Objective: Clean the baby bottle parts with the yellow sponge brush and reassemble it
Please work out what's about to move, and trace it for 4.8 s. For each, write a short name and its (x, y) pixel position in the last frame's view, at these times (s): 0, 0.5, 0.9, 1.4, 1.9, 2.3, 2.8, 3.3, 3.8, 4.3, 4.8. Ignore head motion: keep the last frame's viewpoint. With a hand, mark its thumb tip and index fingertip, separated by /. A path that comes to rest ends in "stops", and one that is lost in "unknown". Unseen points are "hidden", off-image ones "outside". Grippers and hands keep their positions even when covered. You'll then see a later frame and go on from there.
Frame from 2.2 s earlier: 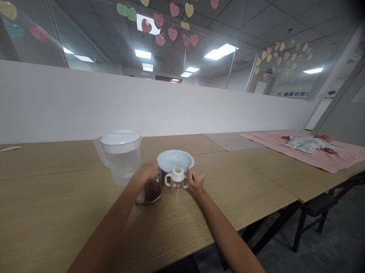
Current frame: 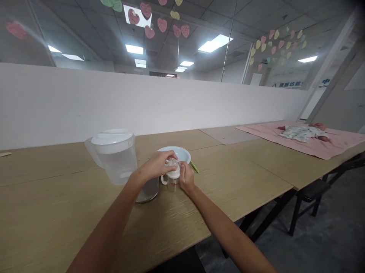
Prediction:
clear bottle cap: (173, 164) (172, 164) (171, 163) (172, 164) (172, 165) (173, 167) (172, 167) (175, 165) (187, 160) (182, 155) (177, 160)
left hand: (177, 168)/(177, 162) (175, 168)/(177, 160) (173, 169)/(177, 160) (170, 168)/(175, 158) (175, 179)/(165, 159) (175, 183)/(166, 167) (174, 184)/(167, 168) (176, 185)/(169, 168) stops
right hand: (183, 166)/(177, 164) (182, 166)/(177, 166) (182, 165)/(177, 167) (181, 165)/(177, 168) (180, 165)/(175, 167) (179, 169)/(175, 162) (176, 171)/(174, 161) (179, 168)/(177, 160) (185, 169)/(192, 156) (182, 161)/(184, 152) (181, 166)/(175, 159)

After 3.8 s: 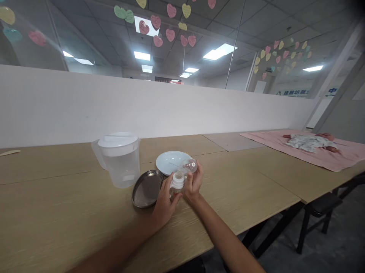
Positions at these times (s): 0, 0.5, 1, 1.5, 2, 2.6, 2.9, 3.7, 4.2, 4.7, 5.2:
clear bottle cap: (190, 166) (185, 161) (181, 166) hidden hidden hidden hidden hidden hidden hidden hidden
white bottle collar ring: (178, 181) (177, 180) (178, 180) (177, 180) (176, 180) (177, 179) (176, 179) (179, 175) (185, 164) (179, 169) (186, 165)
clear silicone nipple: (179, 174) (178, 173) (178, 174) (177, 173) (177, 173) (177, 173) (177, 173) (182, 171) (189, 162) (183, 167) (191, 164)
right hand: (189, 175)/(196, 162) (185, 167)/(188, 157) (184, 172)/(179, 165) (184, 167)/(176, 170) (175, 181)/(175, 170) (182, 176)/(183, 161) (183, 176)/(184, 161) (176, 177)/(177, 169) (184, 166)/(182, 160) (179, 175)/(177, 165) (187, 171)/(186, 160)

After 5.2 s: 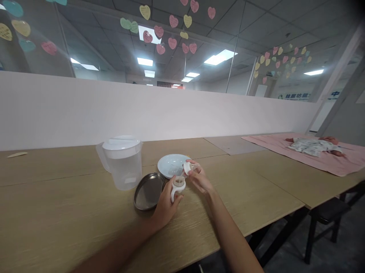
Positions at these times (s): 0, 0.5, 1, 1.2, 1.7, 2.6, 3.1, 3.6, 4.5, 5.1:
white bottle collar ring: (188, 168) (204, 160) (200, 162) (200, 162) (192, 166) (194, 165) (193, 174) (192, 176) (170, 169) (169, 173)
clear silicone nipple: (193, 166) (207, 157) (201, 161) (199, 163) (193, 167) (198, 168) (197, 172) (196, 176) (193, 168) (188, 172)
thin bottle straw with white weight: (182, 174) (194, 167) (191, 166) (188, 165) (183, 169) hidden hidden hidden (184, 167) (181, 167)
left hand: (180, 195)/(176, 177) (180, 195)/(176, 177) (180, 195)/(176, 177) (180, 195)/(176, 177) (181, 195)/(176, 177) (180, 186)/(174, 167) (194, 184)/(200, 169) (193, 181)/(201, 169) (172, 170)/(171, 165) (169, 171)/(166, 170)
right hand: (188, 173)/(188, 162) (207, 160)/(204, 157) (203, 161)/(202, 160) (201, 161)/(202, 161) (187, 167)/(192, 161) (192, 165)/(195, 164) (198, 170)/(194, 171) (201, 168)/(196, 175) (188, 169)/(191, 164) (185, 169)/(185, 169)

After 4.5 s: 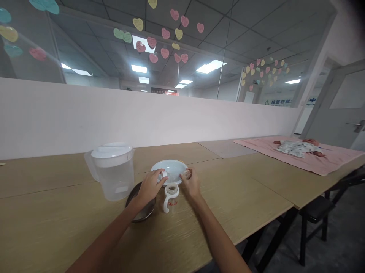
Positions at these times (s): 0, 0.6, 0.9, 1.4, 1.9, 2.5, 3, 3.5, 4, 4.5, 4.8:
translucent lidded water pitcher: (115, 171) (115, 171) (115, 171) (115, 171) (115, 174) (123, 163) (129, 157) (130, 157) (130, 157) (130, 156) (141, 157)
left hand: (166, 177)/(165, 172) (162, 178)/(159, 178) (156, 172)/(157, 171) (94, 148)/(88, 147) (118, 161)/(105, 150) (137, 163)/(119, 140) (149, 168)/(138, 140) (150, 169)/(141, 141) (151, 170)/(143, 142) (148, 169)/(140, 140) (150, 174)/(141, 137)
right hand: (181, 175)/(185, 170) (179, 176)/(179, 175) (180, 176)/(179, 178) (180, 177)/(179, 181) (181, 177)/(180, 182) (182, 176)/(180, 179) (186, 174)/(182, 179) (184, 179)/(177, 185) (179, 180)/(175, 187) (179, 181)/(180, 191) (178, 180)/(180, 191)

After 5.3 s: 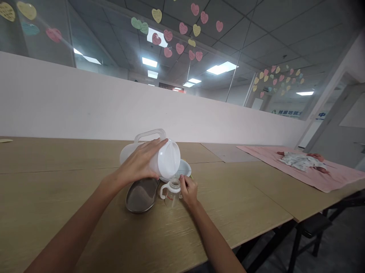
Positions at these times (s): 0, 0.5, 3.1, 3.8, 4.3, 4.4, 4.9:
translucent lidded water pitcher: (152, 158) (152, 158) (123, 158) stops
yellow sponge brush with green handle: hidden hidden hidden (188, 163) (199, 159) stops
left hand: (162, 176)/(167, 141) (162, 177)/(169, 143) (134, 148)/(96, 129) (172, 163)/(171, 160) (180, 169)/(176, 177) (180, 170)/(176, 178) (178, 169)/(173, 178)
right hand: (182, 177)/(181, 187) (182, 177)/(181, 187) (196, 178)/(198, 176) (190, 175)/(190, 179) (200, 172)/(198, 172) stops

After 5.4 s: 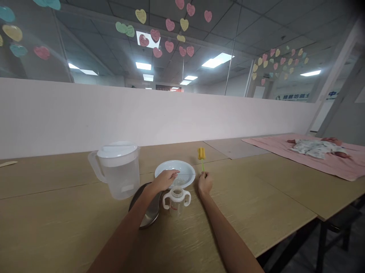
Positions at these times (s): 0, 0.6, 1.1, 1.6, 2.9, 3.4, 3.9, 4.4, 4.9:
clear silicone nipple: hidden hidden hidden hidden (173, 162) (177, 158) (166, 148) (161, 146) (160, 144)
yellow sponge brush with green handle: (202, 160) (202, 160) (204, 160) (206, 162) (209, 149) (186, 156) (183, 155) (178, 163) (176, 166)
left hand: (178, 174)/(181, 173) (179, 179)/(184, 178) (179, 181)/(184, 176) (181, 181)/(179, 186) (172, 157)/(175, 156) (179, 159)/(176, 154) (169, 150)/(169, 148) (161, 147)/(165, 144) (161, 146)/(164, 144)
right hand: (205, 173)/(202, 173) (205, 172)/(201, 173) (206, 172)/(202, 174) (207, 172)/(204, 174) (210, 168)/(207, 167) (197, 173)/(193, 170) (196, 173)/(192, 170) (195, 176)/(191, 173) (195, 177)/(190, 175)

